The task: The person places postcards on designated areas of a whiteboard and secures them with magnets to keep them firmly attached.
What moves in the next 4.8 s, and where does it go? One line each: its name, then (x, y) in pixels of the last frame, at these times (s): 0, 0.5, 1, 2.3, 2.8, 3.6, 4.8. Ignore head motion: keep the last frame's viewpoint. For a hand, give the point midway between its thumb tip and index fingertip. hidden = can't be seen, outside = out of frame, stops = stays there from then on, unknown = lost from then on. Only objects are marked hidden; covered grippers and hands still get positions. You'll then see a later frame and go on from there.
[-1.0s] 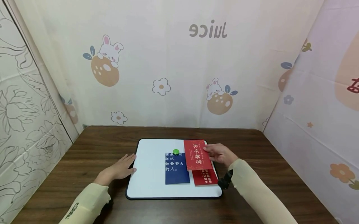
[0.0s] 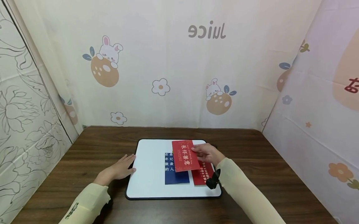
red postcard with four large Chinese characters: (186, 156) (180, 157) (171, 157) (158, 159) (154, 161) (150, 164) (149, 166)
right hand: (198, 148) (192, 148) (185, 148) (173, 151) (170, 153) (166, 156) (164, 159)

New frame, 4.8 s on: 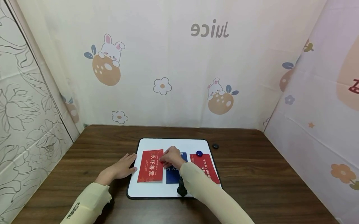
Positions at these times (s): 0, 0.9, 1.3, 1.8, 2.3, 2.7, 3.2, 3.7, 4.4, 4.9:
right hand: (166, 159) (166, 158) (165, 159) (166, 154) (182, 144) (193, 141) (207, 137) (220, 139) (226, 145) (223, 145)

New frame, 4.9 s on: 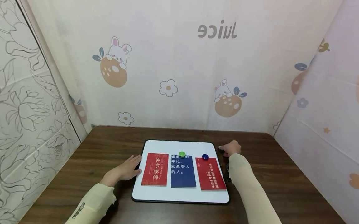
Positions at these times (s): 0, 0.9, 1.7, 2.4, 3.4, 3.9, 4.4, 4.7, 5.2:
black round magnet: (221, 149) (222, 150) (220, 147) (212, 143) (198, 143) (189, 142) (184, 143) (182, 144) (175, 146)
right hand: (230, 148) (233, 149) (229, 146) (221, 141) (207, 140) (198, 140) (192, 142) (189, 143) (183, 144)

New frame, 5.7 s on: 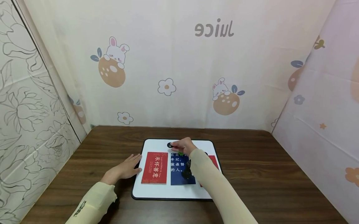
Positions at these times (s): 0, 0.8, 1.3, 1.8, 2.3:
black round magnet: (170, 145) (161, 150) (158, 151) stops
right hand: (177, 143) (168, 147) (166, 148) stops

